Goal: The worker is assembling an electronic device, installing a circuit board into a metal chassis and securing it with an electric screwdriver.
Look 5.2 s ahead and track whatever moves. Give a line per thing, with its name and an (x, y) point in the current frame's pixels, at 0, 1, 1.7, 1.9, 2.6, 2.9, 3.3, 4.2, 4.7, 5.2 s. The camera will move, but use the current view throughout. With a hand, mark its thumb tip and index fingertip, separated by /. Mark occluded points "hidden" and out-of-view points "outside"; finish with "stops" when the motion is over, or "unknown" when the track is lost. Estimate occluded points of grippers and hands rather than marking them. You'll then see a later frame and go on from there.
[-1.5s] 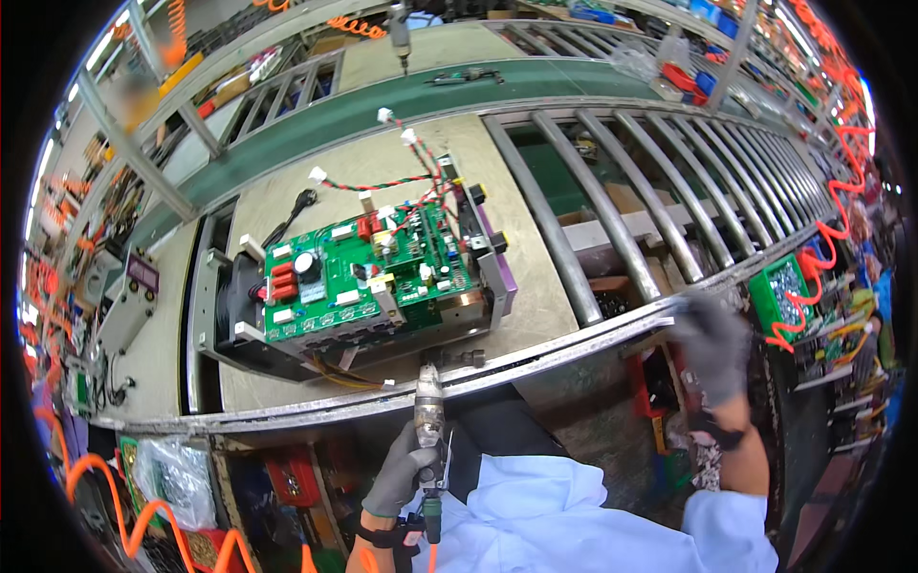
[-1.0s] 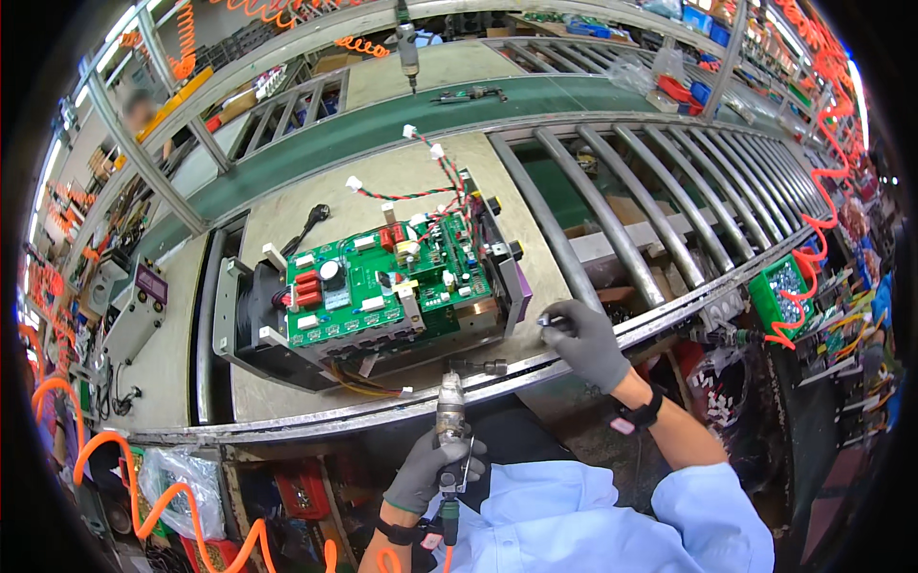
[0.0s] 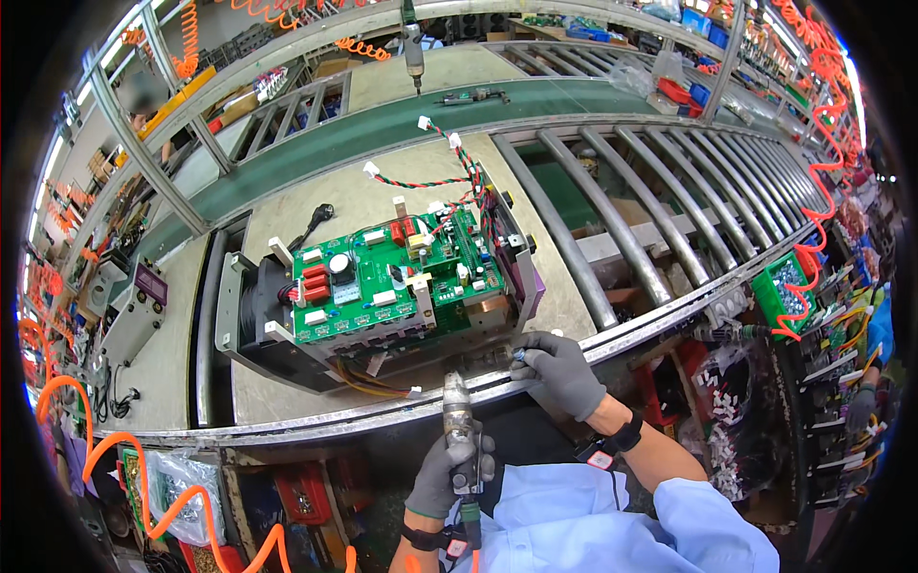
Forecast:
pneumatic driver with orange hose: (459, 427) (460, 428) (462, 409) (466, 397) (484, 385) (480, 383) (485, 383) (453, 410) (462, 419) (464, 412)
left hand: (468, 448)/(478, 429) (475, 460)/(480, 432) (485, 434)/(485, 413) (489, 422)/(485, 399) (501, 398)/(499, 378) (499, 398)/(500, 382) (505, 396)/(500, 386) (471, 429)/(473, 415) (478, 448)/(482, 427) (483, 437)/(484, 415)
right hand: (527, 355)/(513, 345) (518, 349)/(518, 338) (512, 301)/(564, 253) (515, 297)/(542, 268) (527, 292)/(549, 276) (524, 291)/(547, 277) (520, 292)/(543, 275) (554, 340)/(553, 329) (525, 343)/(522, 346) (521, 338)/(524, 345)

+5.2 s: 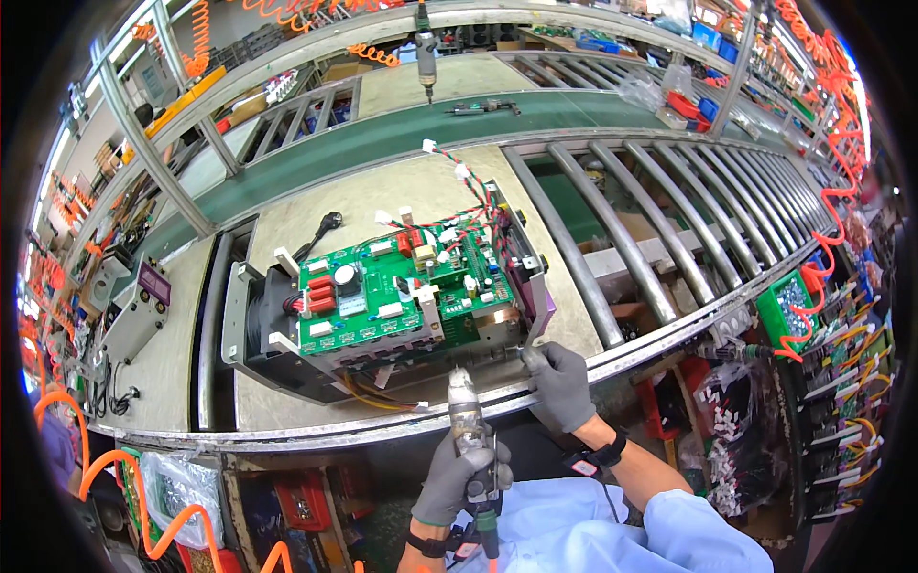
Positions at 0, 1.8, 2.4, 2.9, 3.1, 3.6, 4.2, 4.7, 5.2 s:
assembled device with green circuit board: (390, 298) (390, 298) (407, 286) (601, 246) (663, 234) (745, 217) stops
beige pallet board: (404, 284) (404, 284) (395, 286) (514, 247) (575, 224) (662, 216) stops
pneumatic driver with orange hose: (469, 427) (496, 391) (376, 534) (273, 504) (246, 478) (220, 460) hidden hidden (222, 465)
open metal chassis with fan and cord: (136, 315) (136, 315) (136, 315) (136, 315) (136, 315) (136, 315) (136, 315) (136, 315) (187, 290)
beige pallet board: (158, 347) (158, 347) (158, 347) (158, 347) (158, 347) (158, 347) (158, 347) (172, 334) (214, 335)
left hand: (488, 453)/(488, 430) (490, 354)/(507, 356) (388, 544)/(408, 535) (266, 504)/(272, 505) (236, 470)/(243, 467) (219, 472)/(233, 451) (191, 370)/(180, 381) (226, 380)/(219, 375) (350, 347)/(316, 366)
right hand: (527, 355)/(530, 361) (527, 349)/(524, 316) (548, 334)/(551, 301) (688, 284)/(698, 262) (725, 298)/(733, 281) (613, 338)/(612, 318) (579, 350)/(582, 334) (581, 355)/(580, 337) (586, 348)/(583, 333)

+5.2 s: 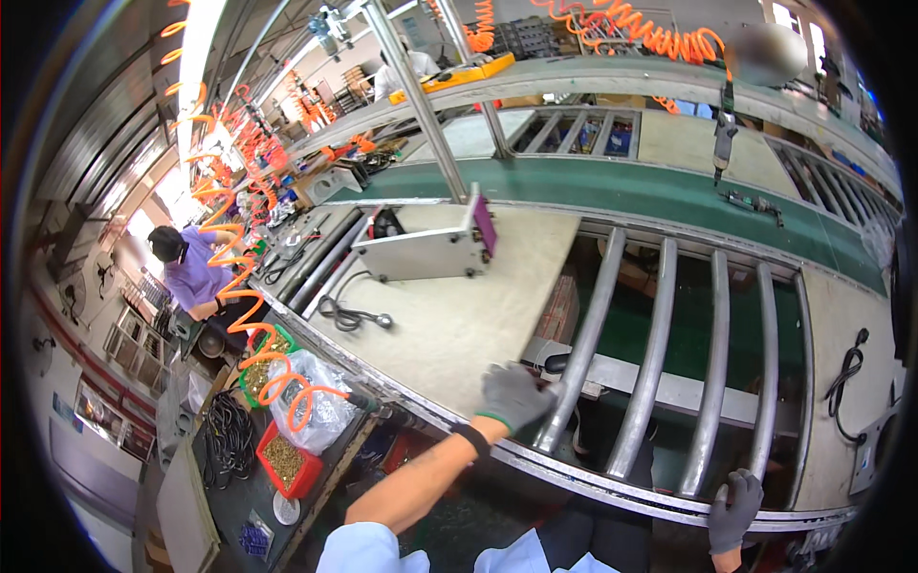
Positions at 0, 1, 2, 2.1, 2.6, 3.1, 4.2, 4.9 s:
open metal chassis with fan and cord: (427, 246) (626, 294) (685, 443) (679, 446) (654, 476) (647, 484) (669, 424) (669, 413)
beige pallet board: (445, 308) (621, 349) (635, 343) stops
left hand: (561, 386)/(519, 380) (509, 409)/(524, 393) (597, 317)/(572, 284) (622, 409)/(623, 360) (592, 495)/(590, 489) (593, 496)/(583, 498) (599, 427)/(608, 396) (291, 466)/(286, 457)
right hand: (727, 493)/(735, 480) (659, 312)/(667, 274) (694, 473)/(720, 460) (698, 473)/(715, 455) (649, 526)/(673, 503) (615, 458)/(617, 443) (705, 463)/(724, 428) (737, 429)/(748, 393)

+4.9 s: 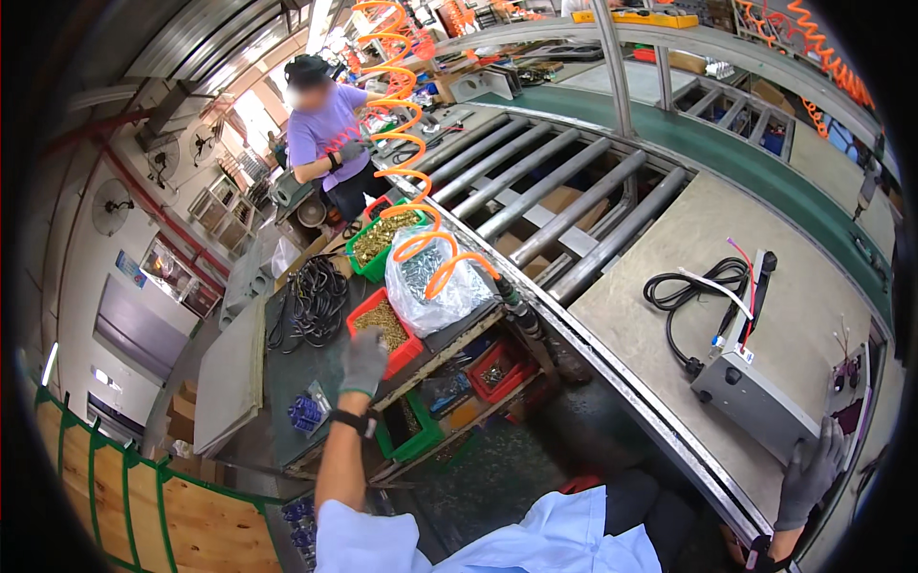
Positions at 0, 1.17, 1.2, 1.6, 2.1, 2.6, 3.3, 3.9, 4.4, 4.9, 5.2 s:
silver screwdriver with red hose: hidden hidden hidden hidden hidden hidden (736, 534) (736, 519) (671, 520) (647, 510) (644, 499)
left hand: (384, 342)/(381, 332) (374, 334)/(378, 328) (378, 334)/(381, 327) (654, 430)/(662, 427) (728, 449)/(733, 445) (714, 433)/(719, 427) (490, 351)/(490, 345) (510, 385)/(515, 376) (683, 442)/(679, 453) (649, 432)/(648, 440) (639, 421)/(643, 430)
right hand: (809, 450)/(831, 418) (793, 470)/(807, 442) (790, 471)/(802, 444) (742, 497)/(756, 478) unknown

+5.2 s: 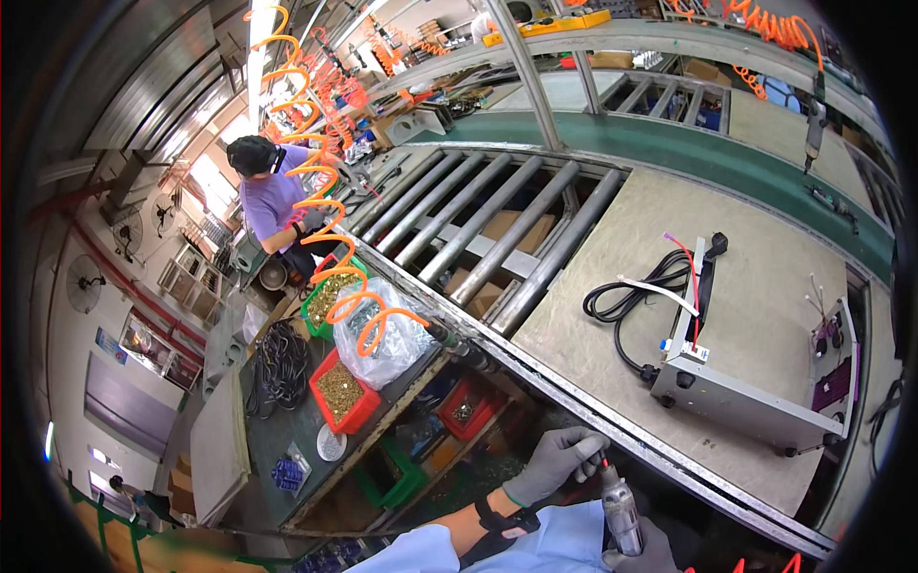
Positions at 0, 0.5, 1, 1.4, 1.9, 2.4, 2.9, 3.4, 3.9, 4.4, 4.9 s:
silver screwdriver with red hose: (621, 513) (647, 501) (653, 514) (662, 515) (662, 527) (713, 534) (721, 545) (726, 519) (734, 510) stops
left hand: (598, 440)/(606, 446) (366, 340)/(370, 334) (366, 342)/(362, 342) (365, 350)/(359, 343) (371, 351)/(370, 353) (714, 462)/(718, 456) (726, 448)/(730, 441) (745, 422)/(750, 418) (791, 375)/(789, 373) (793, 386)/(787, 387) (783, 403)/(777, 407)
right hand: (608, 561)/(611, 534) (629, 545)/(648, 514) (634, 555)/(657, 519) (639, 561)/(658, 534) (633, 566)/(664, 533) (672, 572)/(703, 550) outside/(711, 556) (685, 556)/(707, 537) (694, 547)/(712, 530) (696, 548)/(709, 533) (700, 543)/(700, 537)

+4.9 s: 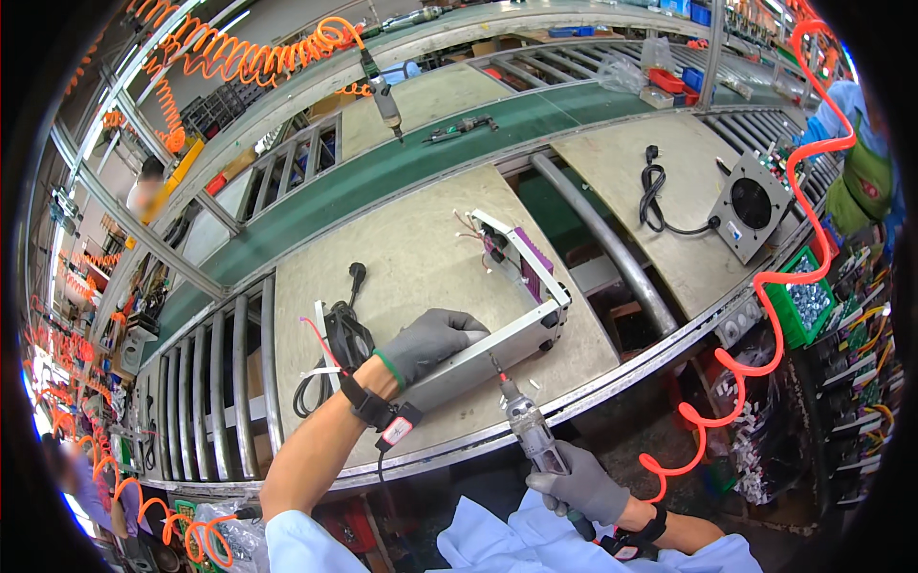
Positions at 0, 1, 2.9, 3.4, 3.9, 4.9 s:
silver screwdriver with red hose: (531, 430) (590, 435) (567, 467) (587, 439) (545, 433) (538, 440)
left hand: (484, 339)/(486, 343) (529, 387)/(529, 383) (518, 404)/(525, 410) (534, 386)/(532, 379) (450, 373)/(457, 363) (495, 366)/(495, 369)
right hand: (529, 481)/(536, 470) (581, 475)/(589, 455) (572, 508)/(574, 484) (584, 477)/(587, 461) (546, 468)/(549, 455) (536, 475)/(545, 461)

